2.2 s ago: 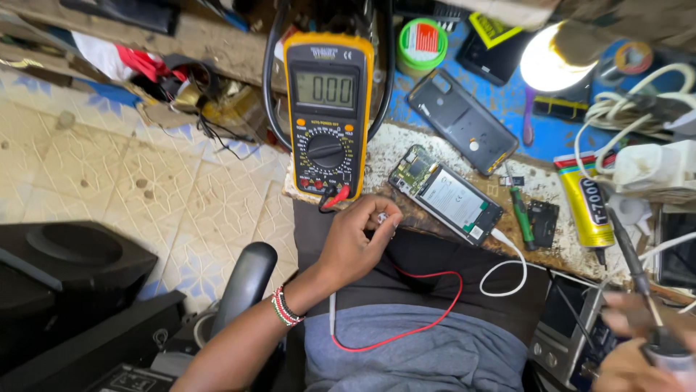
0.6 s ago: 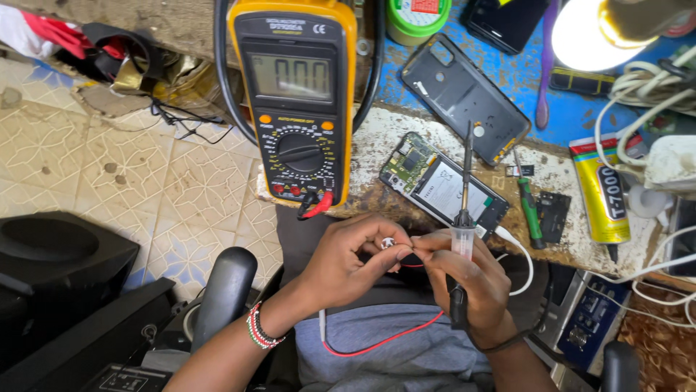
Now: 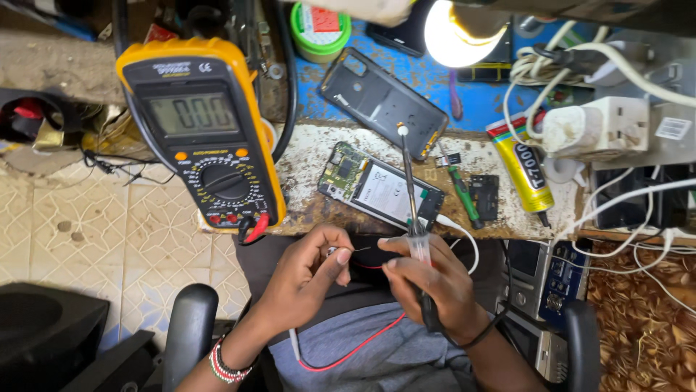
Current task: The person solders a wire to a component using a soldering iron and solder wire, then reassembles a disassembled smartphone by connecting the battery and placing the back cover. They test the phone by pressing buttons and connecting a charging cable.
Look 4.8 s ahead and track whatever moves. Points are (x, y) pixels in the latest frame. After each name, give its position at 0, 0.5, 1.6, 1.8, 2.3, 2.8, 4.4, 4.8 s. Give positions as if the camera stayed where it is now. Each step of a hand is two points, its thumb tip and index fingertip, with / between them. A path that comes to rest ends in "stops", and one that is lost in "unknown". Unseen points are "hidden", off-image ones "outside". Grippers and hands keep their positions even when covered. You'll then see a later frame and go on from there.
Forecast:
soldering iron: (419, 237) outside outside (551, 379) (515, 355) (428, 294) (465, 302) (442, 275)
white solder wire spool: (562, 169) (562, 169) (578, 234) (503, 263) (324, 225) stops
small reel of thin jumper wire: (332, 252) hidden hidden hidden hidden (336, 310) hidden hidden
left hand: (347, 257)/(349, 262) (521, 229)/(526, 211) (586, 249)/(568, 233) (507, 275)/(497, 260) (311, 257)/(318, 232) (350, 316)/(360, 289) (339, 249)/(340, 256) (345, 250)/(341, 256)
right hand: (392, 279)/(395, 275) outside outside outside outside (376, 345)/(404, 340) (482, 306)/(469, 310) (460, 277)/(454, 271)

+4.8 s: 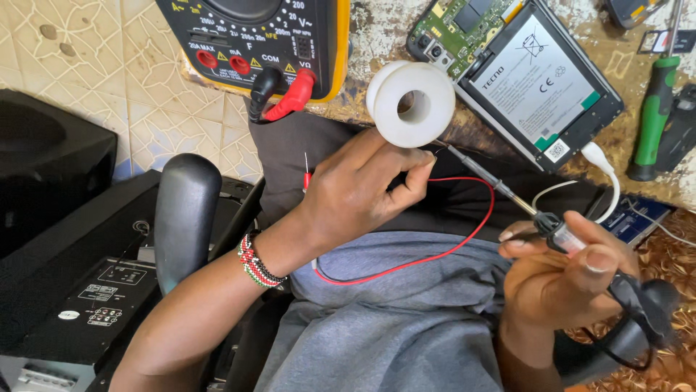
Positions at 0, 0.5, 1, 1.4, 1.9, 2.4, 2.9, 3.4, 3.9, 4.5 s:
soldering iron: (557, 232) (553, 230) (553, 227) (554, 228) (554, 228) (558, 229) (576, 254) (574, 252) (577, 252) (565, 233)
left hand: (425, 160)/(417, 170) (423, 159)/(417, 173) (422, 159)/(414, 171) (426, 161)/(418, 167) (423, 157)/(414, 170) (419, 156)/(414, 173) (424, 204)/(415, 213) (418, 201)/(410, 213) (420, 202)/(410, 211) (427, 171)/(409, 183)
right hand: (608, 254)/(572, 228) (606, 257)/(570, 236) (608, 262)/(577, 240) (609, 262)/(573, 234) (607, 258)/(579, 239) (618, 259)/(571, 227) (640, 278)/(590, 240) (646, 281)/(584, 236) (650, 284)/(586, 239) (635, 264)/(581, 226)

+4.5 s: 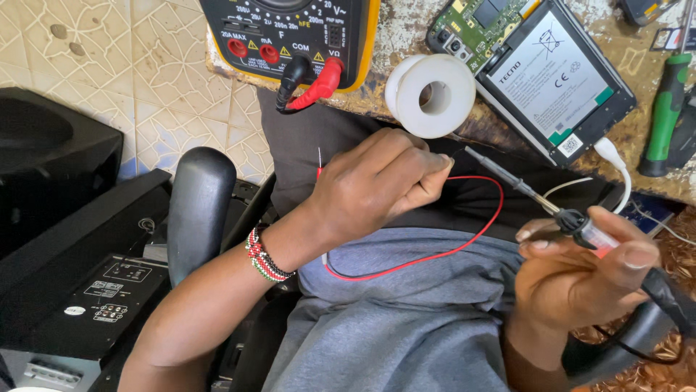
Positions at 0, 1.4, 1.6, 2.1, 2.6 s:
soldering iron: (580, 226) (569, 217) stops
left hand: (445, 163)/(427, 175) (431, 146)/(417, 169) (432, 146)/(419, 167) (435, 154)/(408, 171) (431, 148)/(419, 168)
right hand: (652, 255)/(594, 221) (629, 244)/(589, 210) stops

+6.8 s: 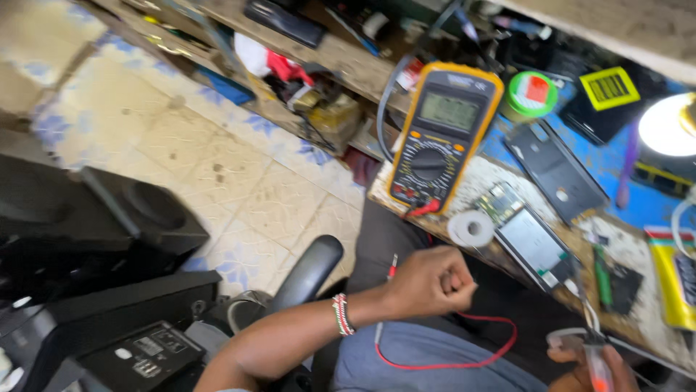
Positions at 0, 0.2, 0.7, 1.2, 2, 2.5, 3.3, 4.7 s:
soldering iron: (595, 354) (598, 363) (576, 336) (556, 320) stops
small reel of thin jumper wire: (450, 283) (452, 273) (461, 270) hidden hidden hidden hidden hidden
left hand: (472, 293)/(463, 290) (470, 272)/(459, 277) (478, 267)/(468, 271) stops
right hand: outside/(619, 357) outside/(612, 371) (611, 355)/(587, 342) (580, 328)/(568, 321) stops

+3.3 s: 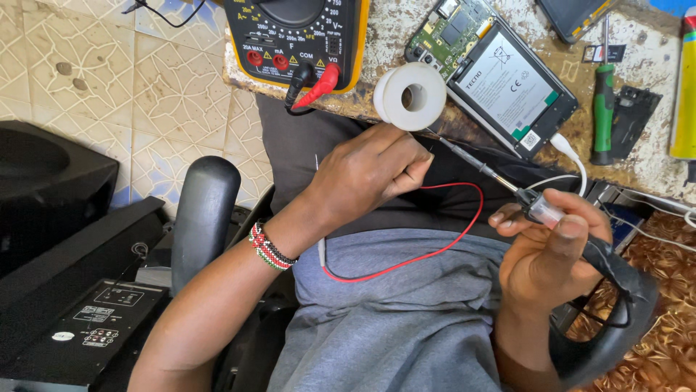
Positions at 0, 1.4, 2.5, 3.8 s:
soldering iron: (539, 208) (537, 208) (538, 210) (556, 216)
right hand: (574, 226)/(557, 204) (570, 227)/(552, 202) (575, 229)/(555, 204) (596, 238)/(572, 215)

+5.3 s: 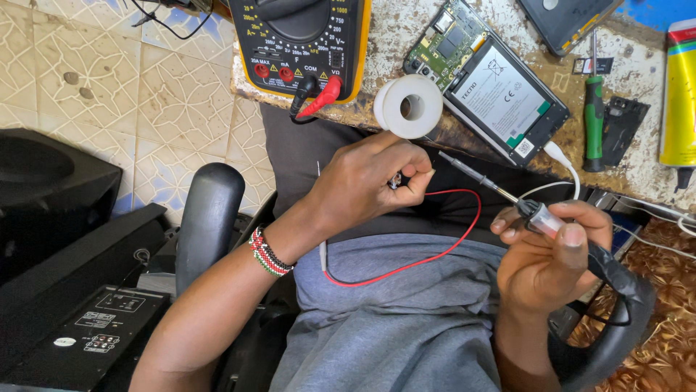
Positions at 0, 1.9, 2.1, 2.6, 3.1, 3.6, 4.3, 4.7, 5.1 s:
small reel of thin jumper wire: (396, 180) hidden hidden hidden hidden (397, 218) outside hidden hidden
opened smartphone with exposed battery: (486, 83) (486, 83) (486, 83) (486, 83) (486, 83) (486, 83) (486, 83) (480, 85) (474, 91)
left hand: (416, 171)/(416, 180) (433, 229)/(430, 228) (439, 236)/(433, 237) (420, 217)/(419, 205) (424, 213)/(417, 213) (435, 259)/(421, 176) (431, 232)/(432, 214) (433, 220)/(417, 136) (430, 203)/(413, 132)

